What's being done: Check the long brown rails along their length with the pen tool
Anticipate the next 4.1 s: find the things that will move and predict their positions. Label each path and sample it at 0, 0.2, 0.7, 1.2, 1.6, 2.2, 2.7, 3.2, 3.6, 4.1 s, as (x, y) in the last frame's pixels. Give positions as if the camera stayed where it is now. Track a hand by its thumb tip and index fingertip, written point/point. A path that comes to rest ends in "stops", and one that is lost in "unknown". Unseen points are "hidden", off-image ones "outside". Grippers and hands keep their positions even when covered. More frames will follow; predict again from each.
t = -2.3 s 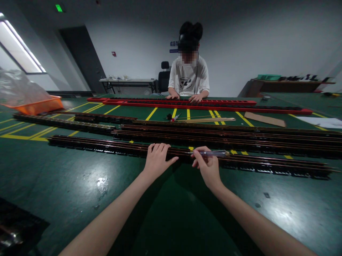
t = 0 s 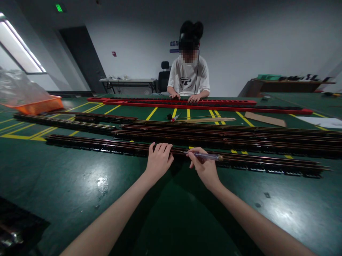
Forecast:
long dark brown rail: (177, 154) (177, 154) (176, 154) (170, 153) (166, 152) (165, 152) (165, 152) (166, 152) (164, 152) (163, 151)
left hand: (171, 153)/(173, 147) (171, 153)/(173, 147) (170, 153)/(173, 147) (165, 153)/(172, 147) (162, 153)/(170, 146) (162, 154)/(170, 147) (173, 156)/(171, 147) (172, 153)/(171, 146) stops

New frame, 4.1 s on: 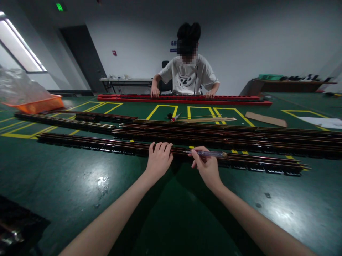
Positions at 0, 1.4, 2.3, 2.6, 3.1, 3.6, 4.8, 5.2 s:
long dark brown rail: (163, 151) (155, 150) (153, 150) (152, 150) (153, 150) (153, 150) (151, 149) (148, 150)
left hand: (170, 152)/(173, 146) (164, 153)/(172, 146) (165, 153)/(172, 146) (171, 155)/(172, 146) (173, 154)/(171, 147) (173, 153)/(171, 146) (171, 153)/(174, 146) (169, 152)/(173, 146)

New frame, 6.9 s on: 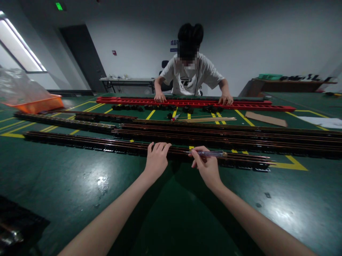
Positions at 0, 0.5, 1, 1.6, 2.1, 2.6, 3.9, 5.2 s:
long dark brown rail: (142, 149) (141, 149) (141, 149) (141, 149) (141, 149) (141, 149) (140, 149) (134, 149)
translucent purple pen tool: (207, 154) (208, 154) (208, 154) (208, 153) (208, 153) (208, 154) (211, 153) (216, 154)
left hand: (163, 152)/(171, 146) (165, 153)/(172, 146) (169, 154)/(171, 146) (173, 154)/(172, 146) stops
right hand: (191, 151)/(191, 153) (191, 151)/(191, 154) (191, 150)/(191, 153) (191, 150)/(191, 153) (191, 150)/(192, 154) (191, 150)/(191, 154) (195, 150)/(195, 153) (201, 152)/(200, 152)

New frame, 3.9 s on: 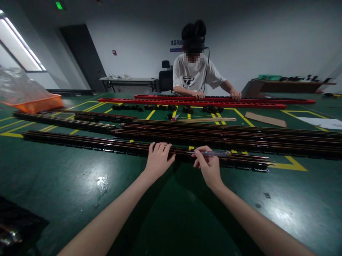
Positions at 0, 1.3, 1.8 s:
translucent purple pen tool: (211, 154) (216, 155) (224, 156)
right hand: (195, 150)/(195, 153) (201, 152)/(199, 152) (207, 152)/(205, 153)

